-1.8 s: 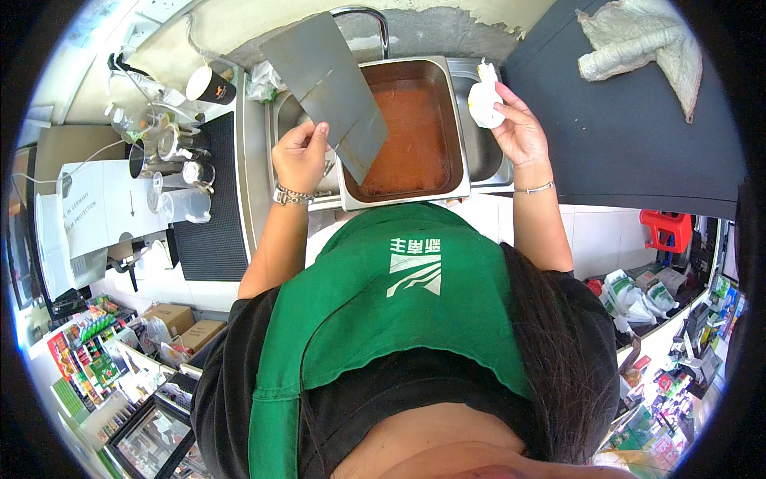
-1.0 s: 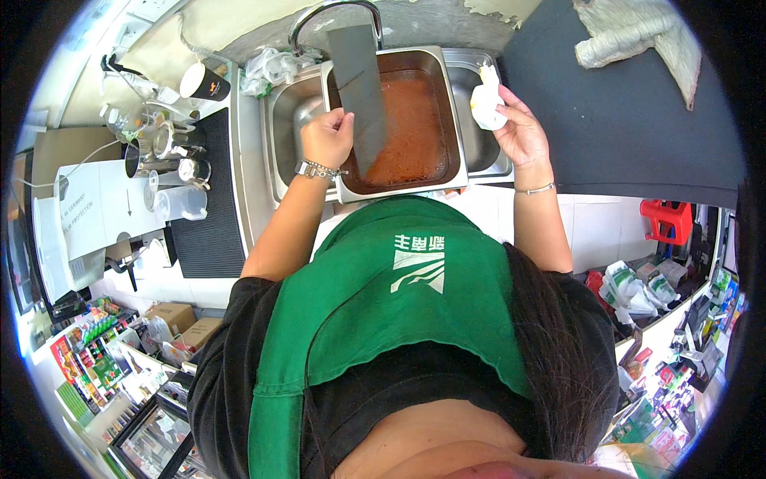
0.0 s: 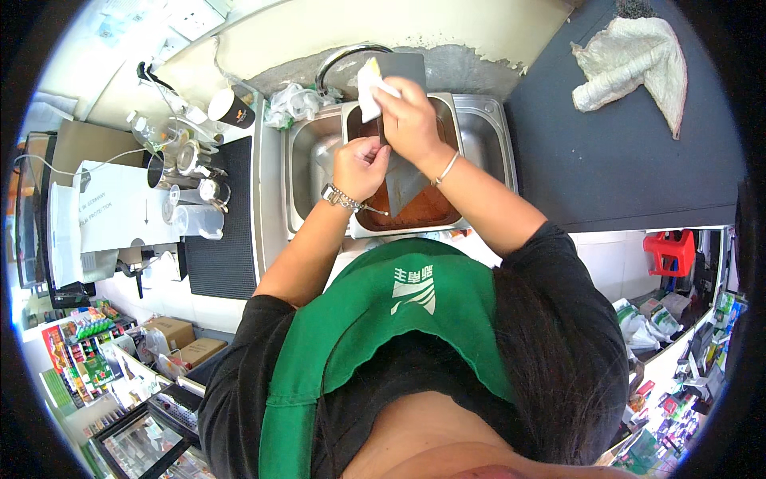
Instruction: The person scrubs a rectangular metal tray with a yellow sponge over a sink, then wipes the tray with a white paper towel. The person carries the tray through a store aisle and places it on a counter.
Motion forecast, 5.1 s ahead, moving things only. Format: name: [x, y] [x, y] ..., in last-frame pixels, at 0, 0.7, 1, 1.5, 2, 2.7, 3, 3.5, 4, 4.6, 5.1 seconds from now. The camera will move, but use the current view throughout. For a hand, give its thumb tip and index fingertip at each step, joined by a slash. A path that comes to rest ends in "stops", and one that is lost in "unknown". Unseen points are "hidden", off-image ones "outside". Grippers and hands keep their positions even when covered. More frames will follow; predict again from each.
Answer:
slotted rectangular metal plate: [401, 156] [403, 138] [397, 135] [405, 135] [404, 134] [395, 126] [391, 129] [389, 115] [378, 121] [369, 119] [376, 116]
crumpled white paper towel: [371, 89] [389, 67] [387, 73] [419, 79] [412, 70] [415, 60] [406, 60] [379, 125] [404, 114] [402, 129] [384, 121]
left hand: [389, 150]/[387, 149] [382, 138]/[382, 135] [376, 133]/[370, 129] [380, 150]/[378, 146] [387, 147]/[381, 152] [383, 143]/[374, 152] [377, 144]/[371, 153] [372, 145]/[370, 148] [370, 141]/[370, 151] [364, 143]/[363, 153] [372, 149]/[369, 161]
right hand: [386, 99]/[375, 90] [392, 85]/[388, 75] [401, 83]/[394, 75] [417, 85]/[415, 70] [415, 75]/[413, 63] [422, 80]/[414, 65] [420, 81]/[408, 64] [390, 148]/[377, 135] [410, 135]/[398, 117] [410, 149]/[396, 134] [394, 126]/[390, 113]

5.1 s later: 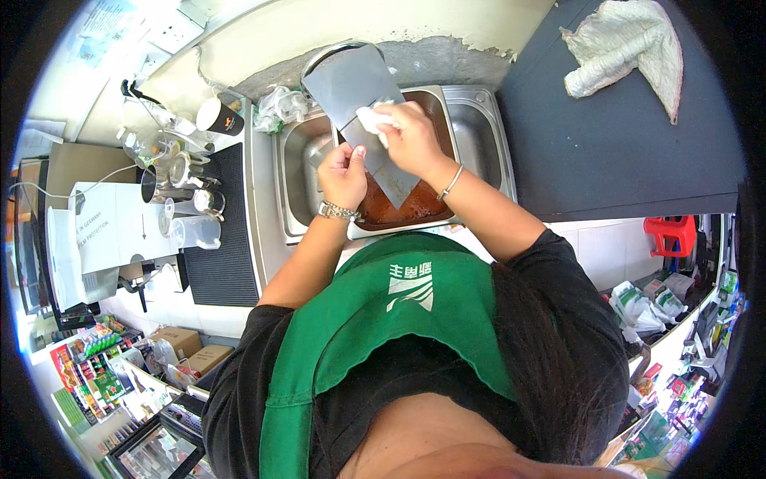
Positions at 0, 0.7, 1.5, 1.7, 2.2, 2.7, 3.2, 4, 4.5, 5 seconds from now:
slotted rectangular metal plate: [365, 115] [363, 121] [360, 106] [370, 108] [354, 109] [352, 110] [348, 108] [342, 117] [348, 115] [356, 118]
crumpled white paper towel: [373, 120] [378, 119] [411, 129] [381, 154] [419, 141] [398, 163] [396, 167] [432, 117] [393, 131] [381, 126]
left hand: [363, 148]/[361, 161] [361, 146]/[362, 157] [354, 133]/[355, 144] [354, 135]/[355, 146] [346, 135]/[350, 143] [335, 131]/[338, 140] [331, 131]/[333, 139] [326, 143]/[331, 147] [335, 140]/[340, 144] [346, 146]/[349, 152]
right hand: [384, 125]/[379, 111] [386, 125]/[380, 118] [412, 142]/[403, 131] [392, 166]/[382, 156] [416, 158]/[407, 149] [402, 179]/[395, 173] [404, 181]/[394, 175] [433, 129]/[430, 118] [403, 148]/[395, 140] [396, 135]/[389, 128]

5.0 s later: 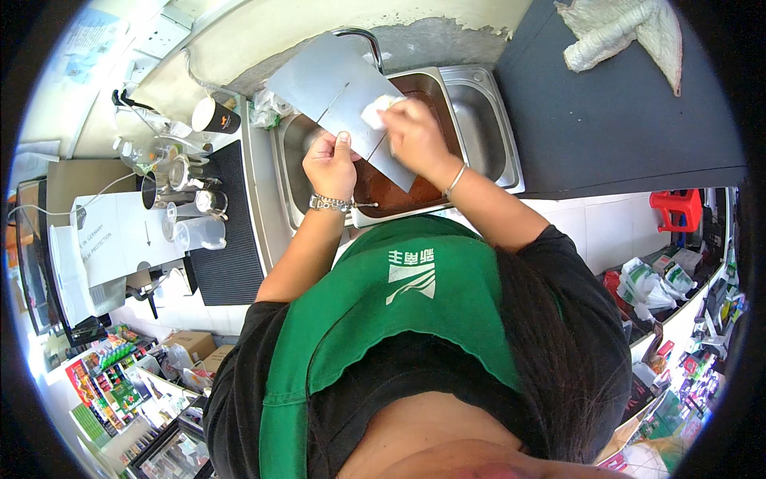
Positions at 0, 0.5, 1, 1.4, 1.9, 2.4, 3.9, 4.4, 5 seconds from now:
slotted rectangular metal plate: [352, 105] [361, 111] [380, 106] [386, 129] [373, 112] [369, 109] [339, 98] [357, 93] [372, 104]
crumpled white paper towel: [378, 111] [396, 101] [342, 86] [327, 64] [372, 57] [364, 88] [387, 145] [388, 135] [369, 146]
left hand: [343, 134]/[348, 140] [348, 137]/[351, 142] [365, 131]/[366, 142] [366, 132]/[367, 134] [357, 129]/[357, 137] [356, 126]/[356, 132] [323, 120]/[329, 124] [346, 127]/[349, 142] [351, 132]/[354, 140]
right hand: [394, 119]/[386, 112] [401, 113]/[393, 104] [362, 92]/[355, 84] [350, 72]/[337, 64] [379, 71]/[369, 63] [377, 107]/[362, 96] [396, 164]/[382, 155] [400, 143]/[394, 130] [386, 151]/[377, 140]

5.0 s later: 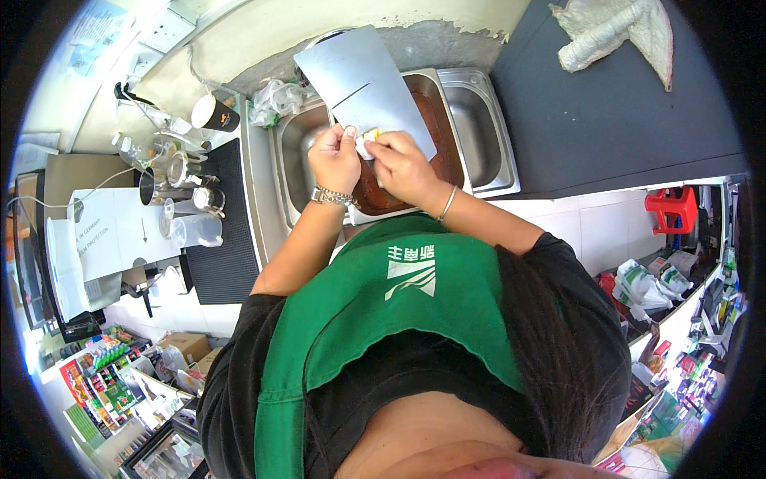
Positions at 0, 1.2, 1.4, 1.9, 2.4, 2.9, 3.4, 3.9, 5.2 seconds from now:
slotted rectangular metal plate: [371, 102] [380, 107] [388, 106] [414, 114] [410, 144] [392, 139] [391, 117] [390, 123] [382, 119]
crumpled white paper towel: [367, 143] [422, 95] [430, 100] [444, 127] [444, 119] [446, 115] [378, 98] [365, 82] [350, 56]
left hand: [350, 128]/[353, 137] [358, 131]/[354, 141] [360, 130]/[356, 136] [357, 136]/[382, 145] [361, 132]/[377, 135] [371, 137]/[379, 129] [379, 128]/[385, 113] [377, 133]/[380, 118] [369, 134]/[364, 133]
right hand: [384, 148]/[376, 136] [419, 95]/[413, 88] [427, 97]/[423, 95] [444, 117]/[442, 112] [454, 126]/[450, 123] [451, 113]/[446, 105] [387, 107]/[380, 98] [378, 89]/[364, 81] [352, 47]/[351, 38]

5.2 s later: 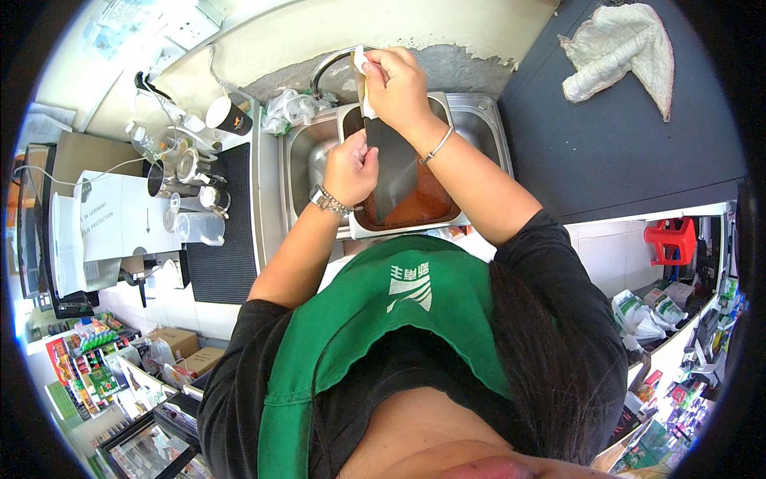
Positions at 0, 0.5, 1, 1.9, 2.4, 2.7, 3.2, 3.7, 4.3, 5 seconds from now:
crumpled white paper towel: [364, 75] [369, 76] [370, 84] [406, 85] [385, 73] [378, 80] [383, 82] [383, 95] [378, 99] [370, 122]
left hand: [375, 151]/[371, 150] [376, 153]/[373, 151] [373, 156]/[372, 152] [364, 162]/[370, 148] [361, 148]/[366, 132] [368, 149]/[370, 132] [373, 148]/[375, 129] [381, 155]/[387, 136] [380, 151]/[385, 135] [376, 147]/[383, 130]
right hand: [366, 67]/[366, 58] [378, 62]/[377, 55] [374, 72]/[367, 54] [398, 77]/[386, 75] [393, 66]/[386, 50] [389, 77]/[379, 62] [389, 80]/[378, 69] [384, 96]/[376, 88] [384, 99]/[372, 92] [375, 105]/[371, 104]

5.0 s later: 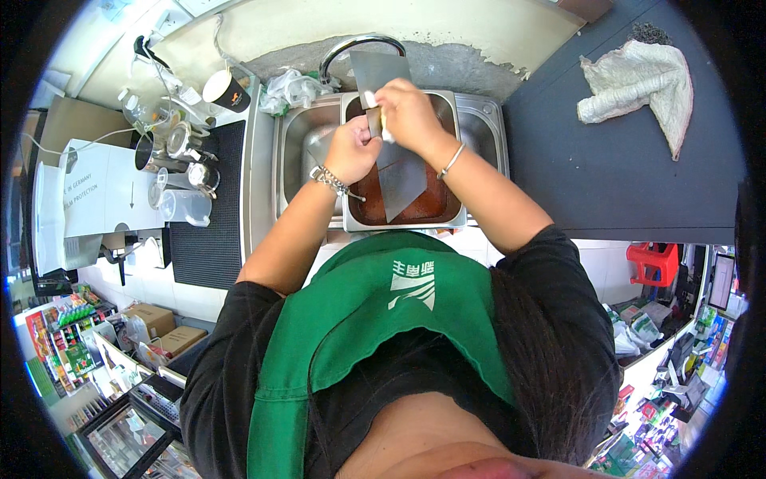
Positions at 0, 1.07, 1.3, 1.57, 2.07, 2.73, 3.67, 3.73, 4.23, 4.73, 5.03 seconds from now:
slotted rectangular metal plate: [393, 132] [390, 127] [386, 119] [390, 119] [384, 118] [379, 106] [380, 112] [381, 107] [398, 127] stops
crumpled white paper towel: [379, 114] [384, 121] [376, 126] [367, 122] [380, 121] [372, 115] [403, 94] [404, 89] [387, 86] [374, 76] [379, 76]
left hand: [382, 140]/[392, 124] [382, 138]/[390, 119] [380, 141]/[388, 122] [382, 142]/[389, 123] [379, 137]/[385, 118] [353, 129]/[361, 120] [369, 132]/[375, 123] [371, 130]/[377, 124] [381, 132]/[374, 142] [385, 129]/[378, 136] [384, 129]/[379, 132]
right hand: [387, 97]/[383, 96] [388, 120]/[377, 112] [385, 122]/[375, 117] [379, 116]/[372, 110] [390, 118]/[382, 112] [375, 132]/[371, 127] [405, 88]/[405, 78] [406, 83]/[407, 73] [390, 77]/[387, 69] [378, 66]/[373, 62] [382, 65]/[375, 62]

